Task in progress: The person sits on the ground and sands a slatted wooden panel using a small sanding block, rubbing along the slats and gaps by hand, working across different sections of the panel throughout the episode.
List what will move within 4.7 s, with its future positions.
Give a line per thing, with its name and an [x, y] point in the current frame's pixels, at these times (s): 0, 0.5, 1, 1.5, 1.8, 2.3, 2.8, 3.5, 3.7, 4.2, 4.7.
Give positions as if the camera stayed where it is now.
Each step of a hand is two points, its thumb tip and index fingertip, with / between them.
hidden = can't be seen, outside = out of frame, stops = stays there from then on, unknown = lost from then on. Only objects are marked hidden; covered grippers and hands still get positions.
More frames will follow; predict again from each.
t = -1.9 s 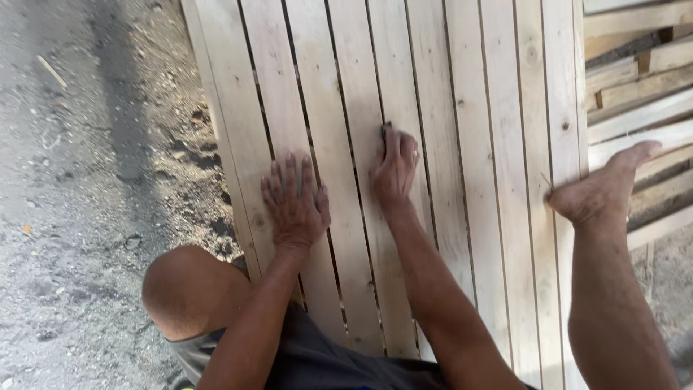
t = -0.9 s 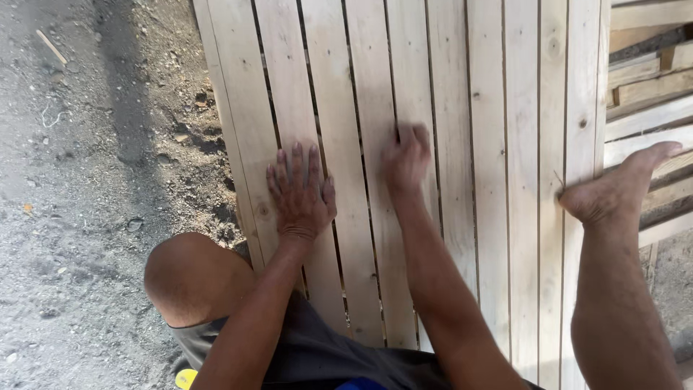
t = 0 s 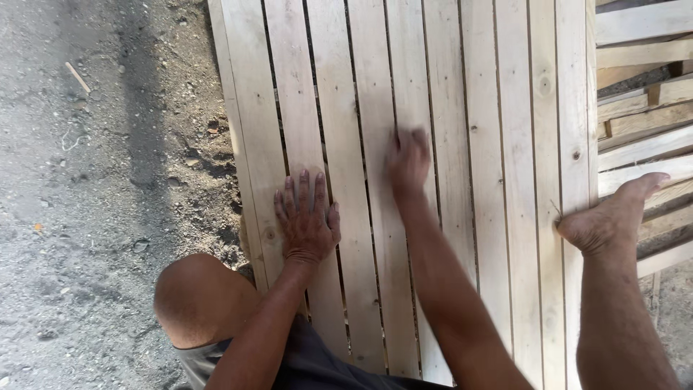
black folded sandpaper block: [398, 139] [395, 70] [394, 54] [396, 70] [395, 79] [395, 99] [388, 43] [393, 96] [400, 161] [399, 142] [397, 126]
right hand: [392, 128]/[397, 125] [389, 71]/[392, 69] [388, 54]/[394, 49] [387, 69]/[395, 70] [387, 75]/[395, 77] [391, 98]/[396, 99] [382, 38]/[390, 37] [389, 88]/[394, 85] [395, 153]/[402, 150] [393, 141]/[399, 129] [395, 119]/[400, 123]

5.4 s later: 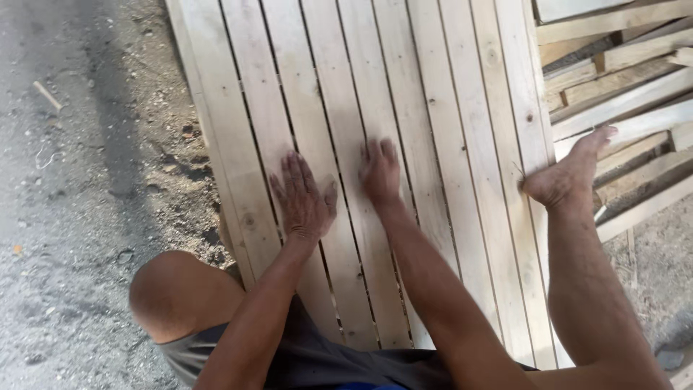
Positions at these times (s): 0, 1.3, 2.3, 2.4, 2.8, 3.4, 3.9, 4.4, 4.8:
black folded sandpaper block: [367, 151] [321, 95] [339, 153] [355, 218] [332, 123] [325, 223] [313, 192] [290, 95] [324, 231]
left hand: [329, 186]/[298, 157] [314, 178]/[309, 146] [317, 180]/[311, 149] [316, 179]/[311, 147] [315, 177]/[308, 144] [298, 192]/[295, 160] [295, 191]/[285, 161] stops
right hand: [363, 151]/[368, 142] [314, 83]/[321, 82] [336, 147]/[337, 145] [349, 211]/[352, 209] [324, 118]/[330, 117] [322, 215]/[324, 212] [307, 182]/[311, 186] [284, 86]/[290, 86] [319, 224]/[322, 226]

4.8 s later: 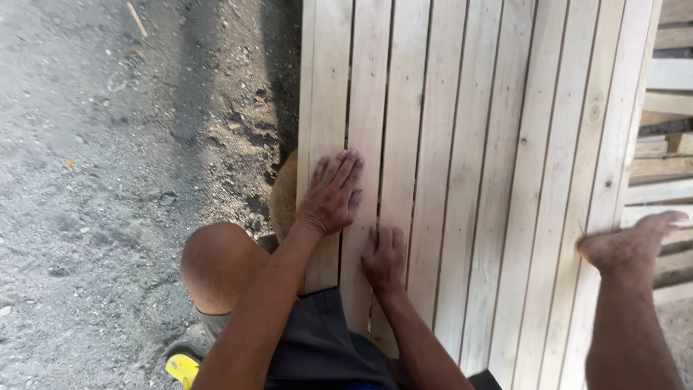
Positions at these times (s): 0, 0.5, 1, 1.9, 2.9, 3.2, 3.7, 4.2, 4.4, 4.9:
black folded sandpaper block: [377, 235] [380, 150] [412, 244] [466, 228] [461, 240] [478, 107] [461, 257] [476, 147] [462, 255] [481, 105]
left hand: [357, 191]/[358, 159] [359, 186]/[358, 153] [379, 189]/[368, 151] [426, 163]/[408, 128] [429, 186]/[435, 148] [430, 186]/[436, 147] [434, 184]/[438, 147] [426, 176]/[433, 145] [428, 176]/[431, 145] [428, 184]/[431, 145]
right hand: [373, 227]/[376, 230] [379, 140]/[384, 138] [409, 236]/[411, 239] [461, 224]/[468, 227] [457, 236]/[461, 239] [478, 99]/[483, 96] [456, 251]/[461, 250] [475, 134]/[479, 137] [462, 246]/[464, 247] [480, 94]/[486, 91]

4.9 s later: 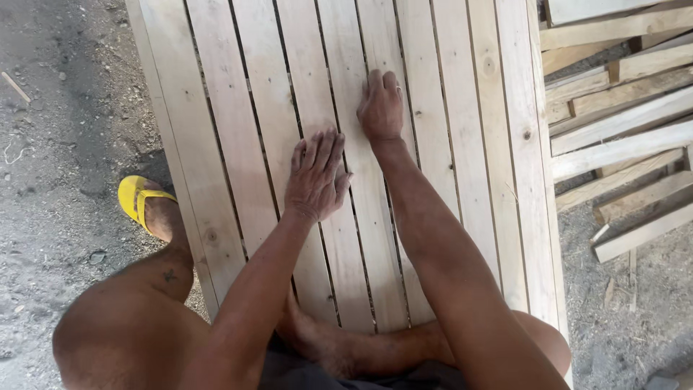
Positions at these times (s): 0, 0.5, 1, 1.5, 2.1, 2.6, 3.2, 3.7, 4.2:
black folded sandpaper block: [369, 83] [441, 229] [405, 92] [427, 241] [416, 157] [404, 72] [422, 201] [395, 23] [421, 209]
left hand: [347, 177]/[338, 138] [359, 160]/[338, 128] [357, 164]/[334, 130] [357, 162]/[335, 129] [358, 163]/[336, 128] [359, 165]/[337, 131] [360, 166]/[339, 132] [358, 166]/[337, 131] [372, 168]/[363, 133]
right hand: [364, 74]/[369, 69] [431, 228]/[434, 231] [403, 81]/[405, 80] [421, 228]/[425, 232] [411, 149]/[412, 146] [397, 59]/[404, 58] [418, 191]/[421, 197] [386, 5]/[394, 5] [420, 206]/[420, 202]

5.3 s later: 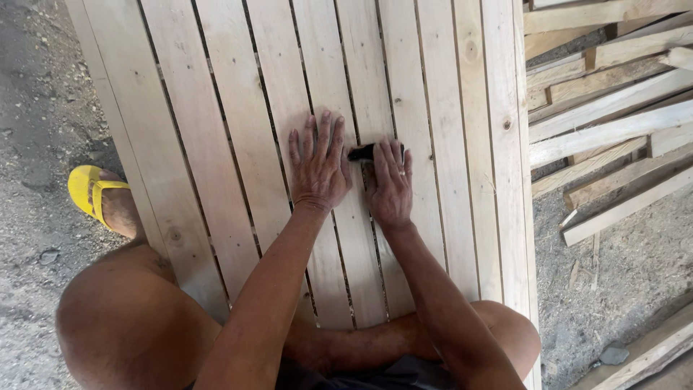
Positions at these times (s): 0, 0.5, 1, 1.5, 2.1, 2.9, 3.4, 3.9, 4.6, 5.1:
black folded sandpaper block: [370, 153] [362, 100] [379, 214] [368, 147] [358, 76] [374, 194] [367, 131] [374, 197] [370, 145] [374, 142]
left hand: [345, 153]/[337, 117] [342, 154]/[334, 122] [344, 152]/[334, 121] [343, 150]/[334, 119] [339, 149]/[332, 116] [352, 157]/[348, 124] [348, 159]/[346, 128] [348, 157]/[347, 127] [348, 155]/[344, 127] [345, 154]/[341, 126]
right hand: [371, 167]/[380, 146] [352, 115]/[364, 84] [375, 231]/[383, 200] [361, 165]/[370, 132] [347, 93]/[358, 59] [365, 208]/[377, 183] [356, 140]/[379, 116] [364, 205]/[384, 181] [360, 174]/[391, 149] [370, 164]/[392, 143]

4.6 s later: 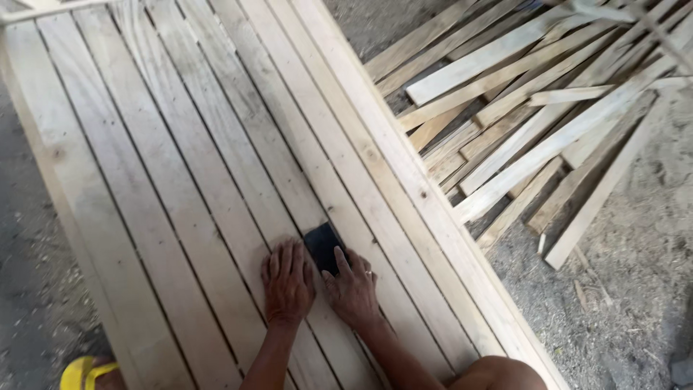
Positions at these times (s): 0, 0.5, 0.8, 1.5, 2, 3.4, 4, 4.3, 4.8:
black folded sandpaper block: [324, 248] [329, 244] [343, 261] [356, 294] [316, 219] [325, 240] [344, 295] [316, 230] [351, 264]
left hand: [307, 263]/[297, 241] [306, 263]/[296, 242] [309, 264]/[298, 242] [310, 265]/[299, 243] [310, 268]/[298, 246] [310, 265]/[298, 241] [309, 265]/[297, 242] [305, 266]/[294, 246] [345, 260]/[349, 261]
right hand: [324, 275]/[343, 244] [332, 263]/[344, 239] [346, 263]/[357, 255] [361, 287]/[365, 286] [324, 214]/[327, 206] [333, 235]/[335, 232] [352, 287]/[351, 281] [326, 229]/[326, 217] [354, 253]/[362, 251]

